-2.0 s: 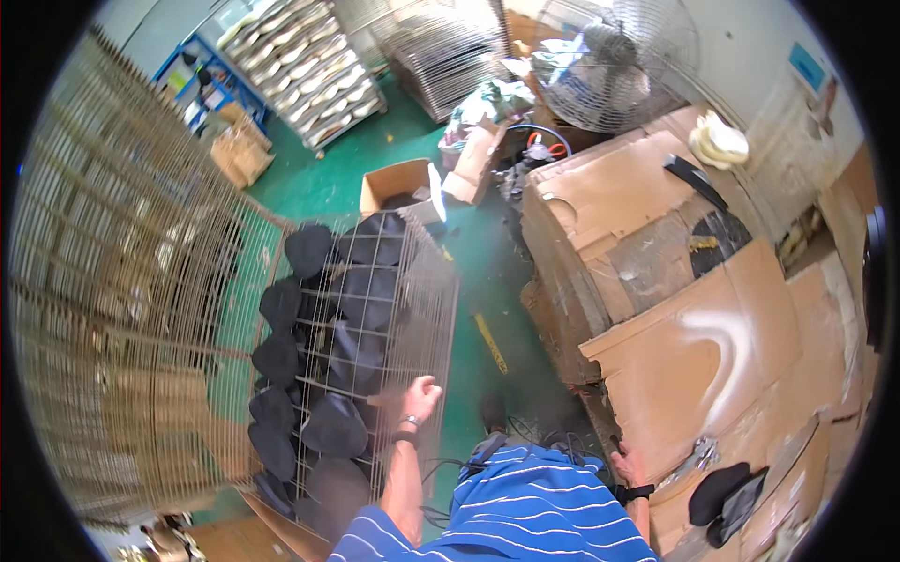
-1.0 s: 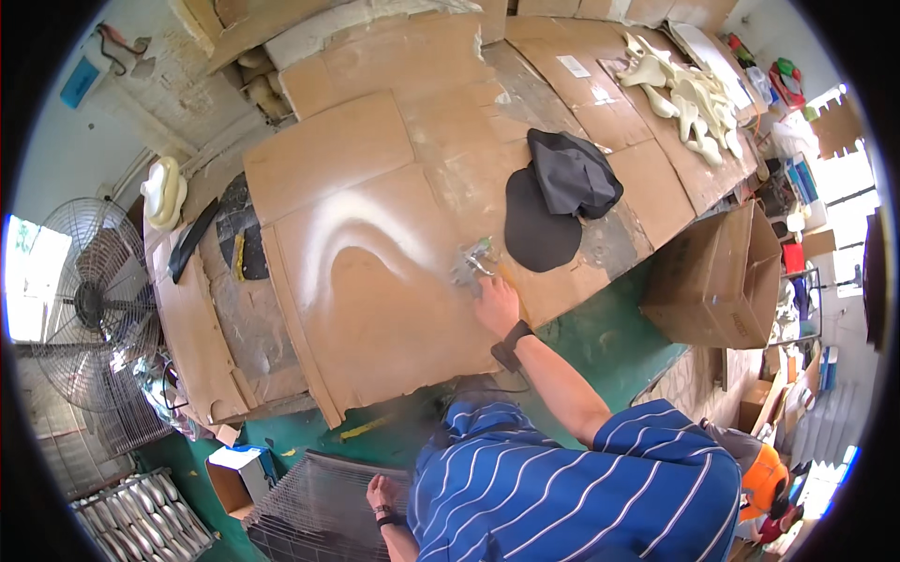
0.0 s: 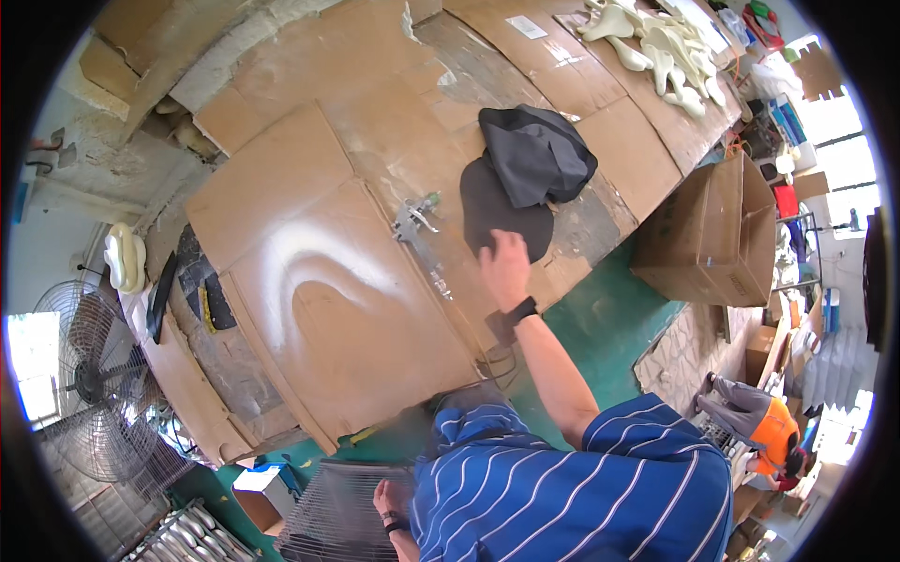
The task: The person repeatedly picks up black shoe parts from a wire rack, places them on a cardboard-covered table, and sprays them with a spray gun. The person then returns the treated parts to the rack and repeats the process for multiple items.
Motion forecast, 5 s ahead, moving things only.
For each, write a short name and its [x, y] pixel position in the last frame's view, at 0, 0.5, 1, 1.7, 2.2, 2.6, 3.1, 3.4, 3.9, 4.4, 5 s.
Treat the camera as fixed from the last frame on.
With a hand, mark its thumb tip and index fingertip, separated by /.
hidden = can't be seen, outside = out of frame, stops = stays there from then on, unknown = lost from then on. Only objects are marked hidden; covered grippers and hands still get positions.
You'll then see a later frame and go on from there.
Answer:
stack of black fabric pieces: [502, 215] [502, 215] [502, 215] [502, 215] [502, 215] [501, 211] [500, 206] [481, 210] [439, 306] [440, 313] [433, 324]
left hand: [385, 482]/[380, 478] [376, 474]/[373, 471] [385, 475]/[381, 472] [384, 473]/[384, 471] [386, 471]/[385, 469] [385, 476]/[381, 472] [355, 443]/[349, 437] [394, 377]/[394, 367] [410, 328]/[423, 334] [411, 340]/[410, 343] [403, 348]/[408, 346]
right hand: [487, 250]/[496, 232] [534, 227]/[552, 228] [537, 226]/[552, 231] [497, 271]/[500, 251] [501, 262]/[500, 252] [503, 254]/[497, 241] [508, 249]/[504, 235] [491, 256]/[490, 243] [433, 356]/[431, 348] [472, 354]/[490, 343] [472, 337]/[472, 329]

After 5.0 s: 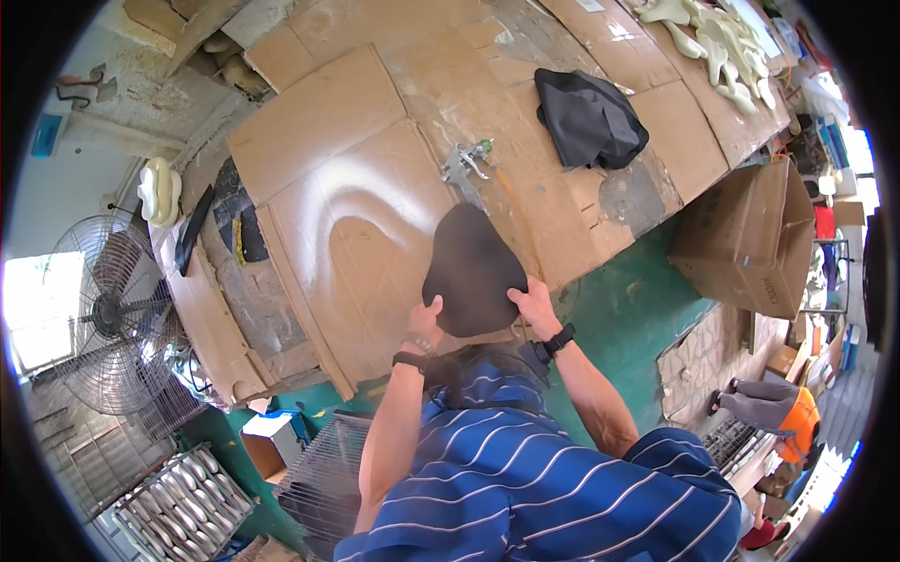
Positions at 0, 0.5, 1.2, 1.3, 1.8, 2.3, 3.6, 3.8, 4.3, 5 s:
metal spray gun: [464, 164] [464, 164] [464, 164] [464, 164] [464, 164] [464, 164] [489, 172] [524, 258] [490, 473] [469, 524]
stack of black fabric pieces: [472, 273] [469, 273] [456, 283] [435, 286] [372, 283] [375, 276] stops
left hand: [439, 295]/[443, 295] [439, 290]/[440, 305] [437, 297]/[436, 294] [415, 304]/[416, 299] [360, 306]/[361, 310] [362, 300]/[360, 299] [389, 333]/[391, 319] [391, 325]/[392, 311] [372, 310]/[366, 295] [388, 426]/[392, 422]
right hand: [511, 291]/[511, 284] [513, 273]/[515, 260] [497, 283]/[504, 273] [480, 280]/[486, 268] [412, 273]/[418, 260] [418, 271]/[423, 260] [490, 201]/[506, 188] [526, 278]/[540, 277] [523, 471]/[512, 429] [501, 503]/[485, 474]

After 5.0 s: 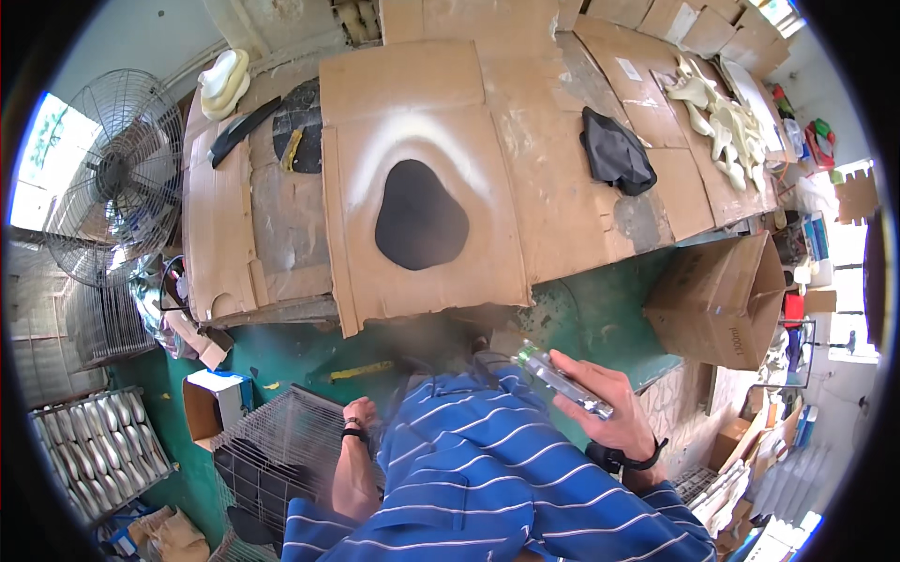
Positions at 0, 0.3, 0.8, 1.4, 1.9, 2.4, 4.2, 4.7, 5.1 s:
metal spray gun: [562, 382] [562, 363] [557, 360] [551, 353] [541, 349] [532, 372] [581, 378] [590, 388] [623, 332]
left hand: [361, 397]/[366, 395] [361, 384]/[366, 377] [365, 380]/[368, 376] [376, 360]/[379, 363] [380, 378]/[384, 372] [378, 380]/[380, 374] [372, 368]/[378, 369] [368, 334]/[375, 323] [390, 260]/[381, 254]
right hand: [561, 401]/[559, 350] [555, 384]/[553, 333] [553, 389]/[555, 329] [558, 371]/[552, 323] [547, 366]/[539, 317] [540, 390]/[537, 337] [577, 397]/[581, 353] [582, 415]/[594, 370] [613, 363]/[618, 322]

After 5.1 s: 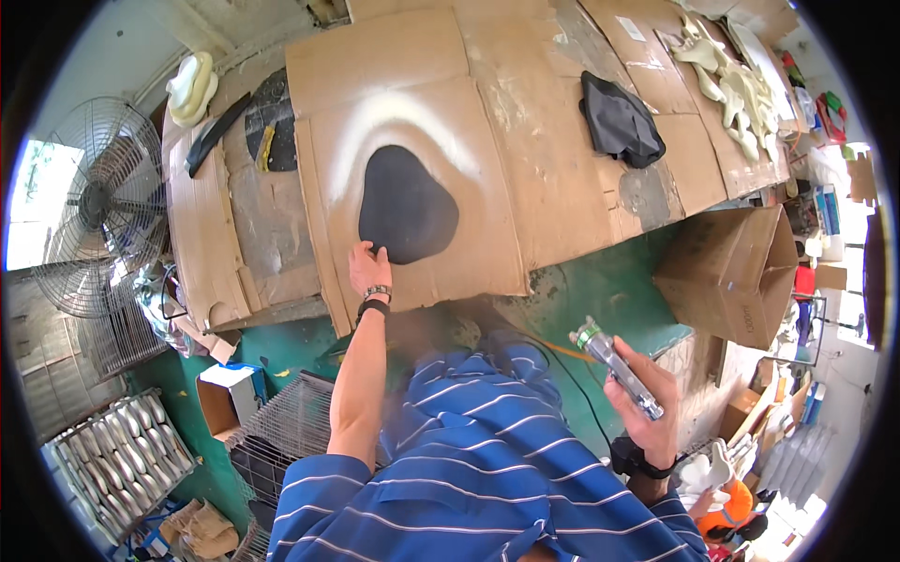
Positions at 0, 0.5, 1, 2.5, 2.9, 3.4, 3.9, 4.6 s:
metal spray gun: [617, 368] [576, 284] [504, 272] [375, 329] [418, 320] [487, 351] [561, 411] [577, 390]
black pear-shaped fabric piece: [406, 208] [405, 205] [310, 281] [362, 514] [358, 524] stops
left hand: [379, 252]/[370, 246] [369, 235]/[367, 235] [299, 331]/[287, 294] [381, 501]/[388, 519] [367, 507]/[375, 524] [340, 383]/[336, 376] [362, 367]/[363, 362] [368, 369]/[369, 362]
right hand: [608, 387]/[616, 343] [575, 303]/[572, 255] [511, 286]/[494, 252] [388, 341]/[369, 328] [429, 335]/[411, 318] [486, 365]/[477, 324] [549, 424]/[560, 384] [565, 401]/[574, 362]

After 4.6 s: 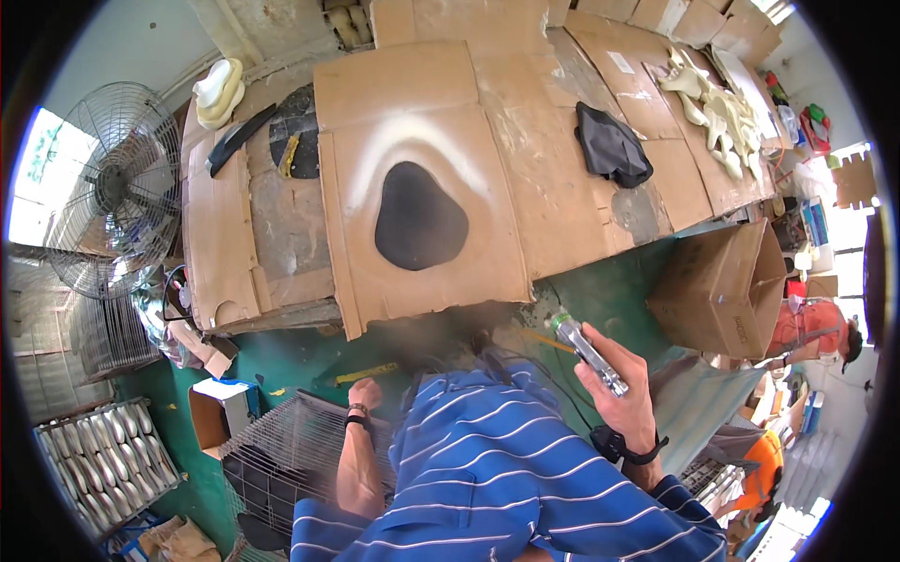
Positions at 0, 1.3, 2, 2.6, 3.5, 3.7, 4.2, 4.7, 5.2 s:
metal spray gun: [591, 355] [608, 362] [628, 344] [598, 307] [412, 374] [399, 384] [399, 393] [465, 366] [589, 344]
black pear-shaped fabric piece: [419, 219] [419, 219] [419, 219] [402, 186] [267, 512] [272, 527] [299, 510] hidden hidden
left hand: [370, 382]/[372, 376] [376, 348]/[376, 344] [392, 262]/[383, 255] [358, 198]/[360, 187] [278, 529]/[275, 527] [289, 543]/[286, 543] [325, 502]/[319, 515] [296, 478]/[292, 485] [367, 382]/[369, 381]
right hand: [580, 369]/[586, 328] [599, 379]/[604, 338] [623, 363]/[625, 319] [595, 327]/[593, 283] [422, 390]/[397, 366] [408, 399]/[382, 374] [407, 406]/[381, 384] [475, 380]/[453, 348] [581, 359]/[587, 316]

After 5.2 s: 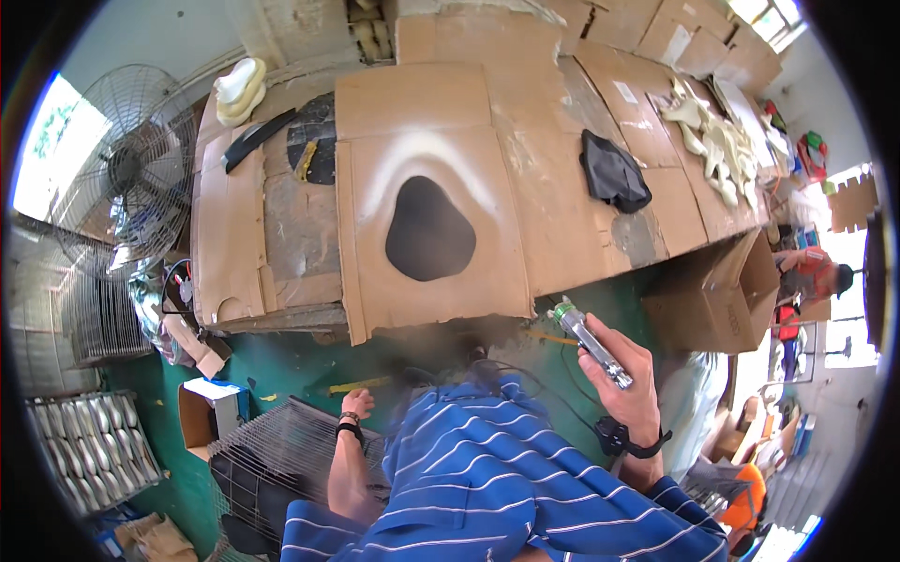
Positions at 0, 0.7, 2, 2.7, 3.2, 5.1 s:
metal spray gun: [592, 344] [579, 328] [610, 368] [621, 350] [604, 340] [396, 392]
black pear-shaped fabric piece: [429, 232] [429, 232] [429, 232] [429, 232] [424, 232] [228, 489]
left hand: [364, 390]/[366, 389] [360, 388]/[359, 387] [372, 377]/[372, 377] [394, 272]/[386, 268] [392, 248]/[382, 246] [252, 490]/[244, 496]
right hand: [585, 359]/[591, 318] [572, 346]/[578, 301] [604, 382]/[607, 343] [613, 367]/[619, 325] [599, 356]/[603, 317] [400, 404]/[390, 385]

